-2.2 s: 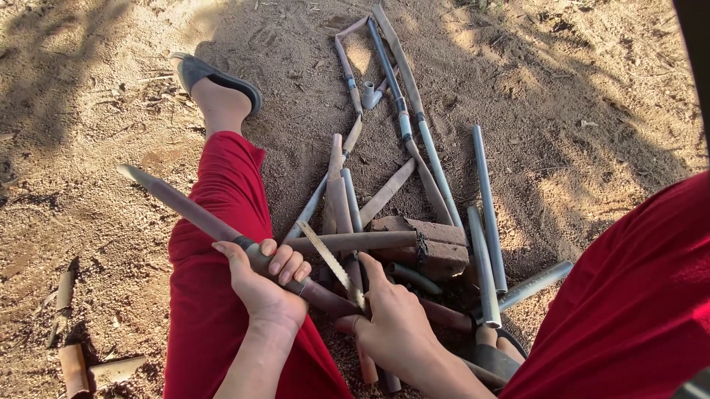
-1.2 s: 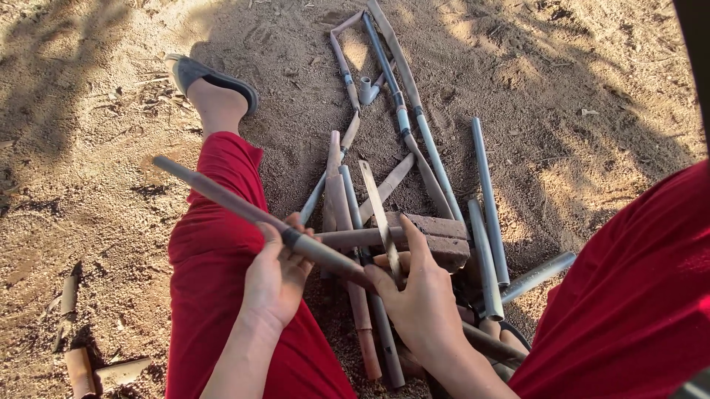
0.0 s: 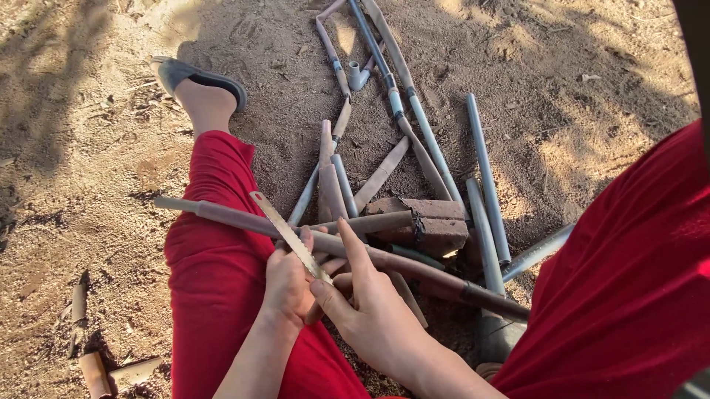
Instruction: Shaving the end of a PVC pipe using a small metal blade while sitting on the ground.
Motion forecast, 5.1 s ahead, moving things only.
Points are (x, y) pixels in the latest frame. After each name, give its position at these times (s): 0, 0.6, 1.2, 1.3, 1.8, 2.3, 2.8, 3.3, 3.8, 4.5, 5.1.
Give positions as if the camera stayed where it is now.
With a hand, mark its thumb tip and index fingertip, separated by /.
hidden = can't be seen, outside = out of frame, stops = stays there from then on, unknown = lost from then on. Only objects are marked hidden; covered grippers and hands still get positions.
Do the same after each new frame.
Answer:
long jointed purple-brown PVC pipe: (331, 244) (344, 234) (336, 235) (338, 236) (342, 232) (343, 236) (346, 248) (353, 245) stops
narrow metal saw blade: (308, 260) (339, 251) (346, 242) (344, 243) (334, 239) (334, 248) (336, 254) (342, 248) (346, 253) (345, 254) (349, 249)
left hand: (304, 231)/(321, 229) (291, 225)/(326, 215) (290, 227)/(324, 218) (295, 228)/(326, 220) (309, 231)/(321, 224) (314, 234)/(324, 234) (317, 239)/(327, 237) (318, 240)/(337, 239) (318, 237)/(337, 232) (318, 237)/(331, 235) (322, 244)/(333, 239)
right hand: (315, 287)/(345, 221) (345, 270)/(373, 240) (354, 258)/(358, 225) (352, 259)/(352, 224) (342, 259)/(350, 214) (343, 270)/(348, 225) (346, 274)/(349, 233) (349, 271)/(358, 232) (353, 271)/(363, 230) (354, 274)/(366, 232) (357, 266)/(358, 238)

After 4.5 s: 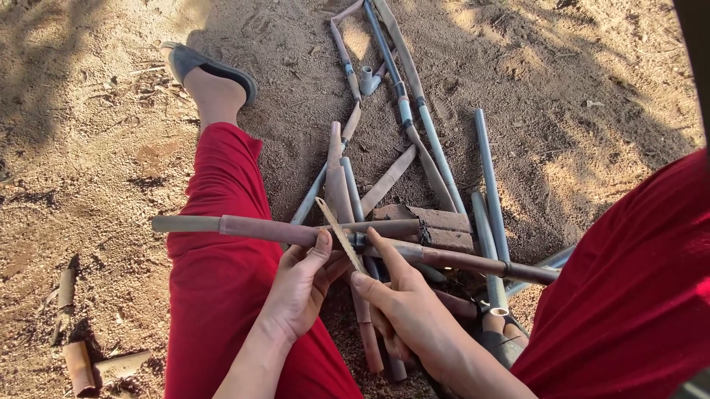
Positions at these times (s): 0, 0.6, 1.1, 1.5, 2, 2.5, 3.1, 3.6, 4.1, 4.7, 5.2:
left hand: (323, 236)/(336, 234) (327, 243)/(338, 239) (322, 238)/(330, 233) (326, 239)/(334, 234) (321, 233)/(331, 233) (326, 241)/(335, 236) (316, 231)/(327, 236) (309, 226)/(320, 232) (313, 231)/(323, 231) (325, 239)/(332, 235) (320, 235)/(330, 237)
right hand: (361, 276)/(373, 234) (364, 268)/(364, 239) (360, 275)/(364, 236) (360, 276)/(361, 238) (360, 277)/(365, 237) (357, 280)/(359, 247) (356, 287)/(358, 243) (356, 291)/(359, 243) (358, 292)/(358, 239) (356, 280)/(360, 238) (357, 280)/(358, 240)

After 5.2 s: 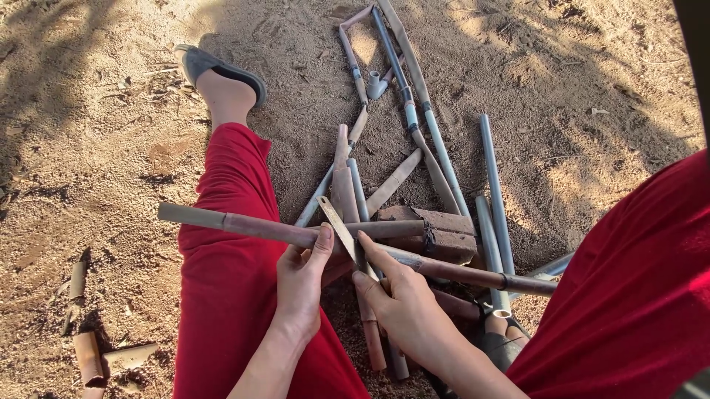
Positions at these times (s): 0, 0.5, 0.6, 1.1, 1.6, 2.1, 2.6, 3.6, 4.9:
right hand: (362, 279)/(363, 240) (364, 271)/(360, 244) (363, 269)/(361, 240) (363, 275)/(364, 236) (372, 260)/(355, 244) (362, 268)/(361, 239) (370, 259)/(358, 245) (362, 269)/(357, 242) (359, 276)/(357, 242)

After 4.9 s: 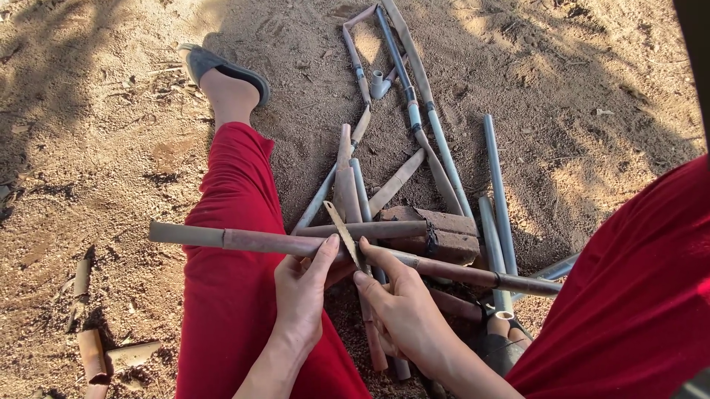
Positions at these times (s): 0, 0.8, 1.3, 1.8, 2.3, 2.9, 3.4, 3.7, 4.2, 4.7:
long jointed purple-brown PVC pipe: (355, 253) (360, 246) (359, 244) (363, 248) (367, 247) (367, 251) stops
narrow metal saw blade: (353, 253) (357, 254) (374, 248) (388, 265) (379, 274) (379, 287) (379, 286) (378, 283) (370, 252) (372, 254)
left hand: (332, 245)/(336, 242) (323, 234)/(333, 235) (319, 236)/(329, 234) (303, 230)/(328, 233) (309, 234)/(322, 231) (311, 237)/(321, 229) (310, 234)/(319, 224) (324, 232)/(325, 227) (334, 237)/(336, 234) (334, 240)/(338, 235)
right hand: (362, 278)/(360, 243) (364, 274)/(371, 237) (387, 264)/(377, 282) (404, 247)/(369, 262) (384, 295)/(378, 305) (398, 323)/(391, 327) (394, 336)/(396, 325) (397, 327)/(398, 324) (383, 291)/(384, 297) (384, 290)/(370, 285)

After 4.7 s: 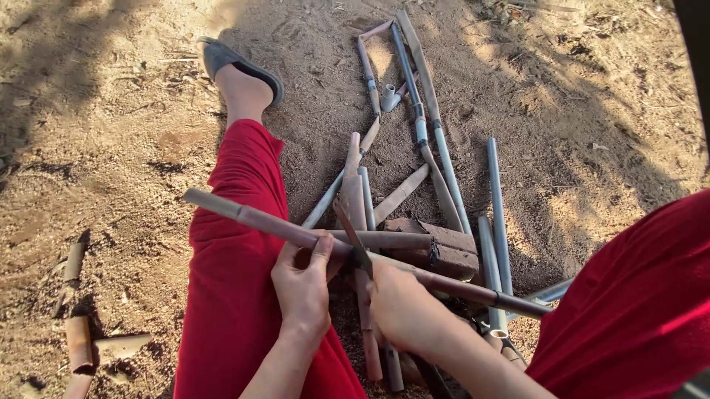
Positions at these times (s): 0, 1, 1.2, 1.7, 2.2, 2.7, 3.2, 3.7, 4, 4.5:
long jointed purple-brown PVC pipe: (359, 256) (349, 246) (346, 243) (351, 245) (351, 246) (353, 260) (354, 262) (355, 263) (357, 257) (356, 249)
narrow metal saw blade: (363, 257) (369, 225) (362, 245) (356, 243) (353, 245) (349, 255) (348, 255) (350, 258) (353, 254) (378, 255)
left hand: (325, 241)/(329, 236) (317, 233)/(312, 228) (311, 230)/(308, 223) (321, 235)/(321, 229) (324, 239)/(325, 233) (323, 250)/(324, 244) (319, 250)/(321, 244) (320, 250)/(321, 244) (323, 247)/(324, 242) (320, 240)/(320, 234)
right hand: (374, 293)/(359, 289) (381, 243)/(362, 241) (373, 257)/(361, 233) (367, 263)/(354, 234) (366, 266)/(359, 236) (368, 286)/(359, 255) (359, 280)/(350, 252) (358, 283)/(351, 252) (359, 280)/(354, 248) (388, 249)/(356, 247)

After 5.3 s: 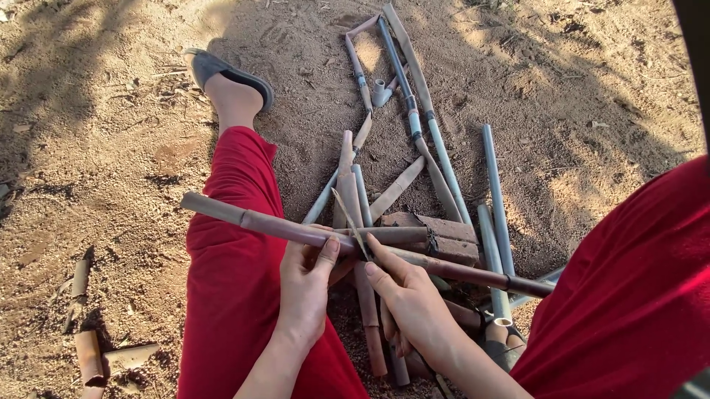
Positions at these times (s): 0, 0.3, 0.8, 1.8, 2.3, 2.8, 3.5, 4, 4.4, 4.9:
narrow metal saw blade: (363, 246) (363, 249) (407, 244) (426, 235) (364, 242) (363, 241) (368, 237) (363, 239) (364, 240) (404, 237)
right hand: (372, 267)/(364, 242) (375, 277)/(370, 248) (406, 236)/(394, 217) (424, 223)/(417, 208) (375, 261)/(363, 239) (377, 269)/(372, 243) (382, 250)/(372, 233) (376, 257)/(362, 240) (377, 256)/(362, 240) (399, 233)/(389, 214)

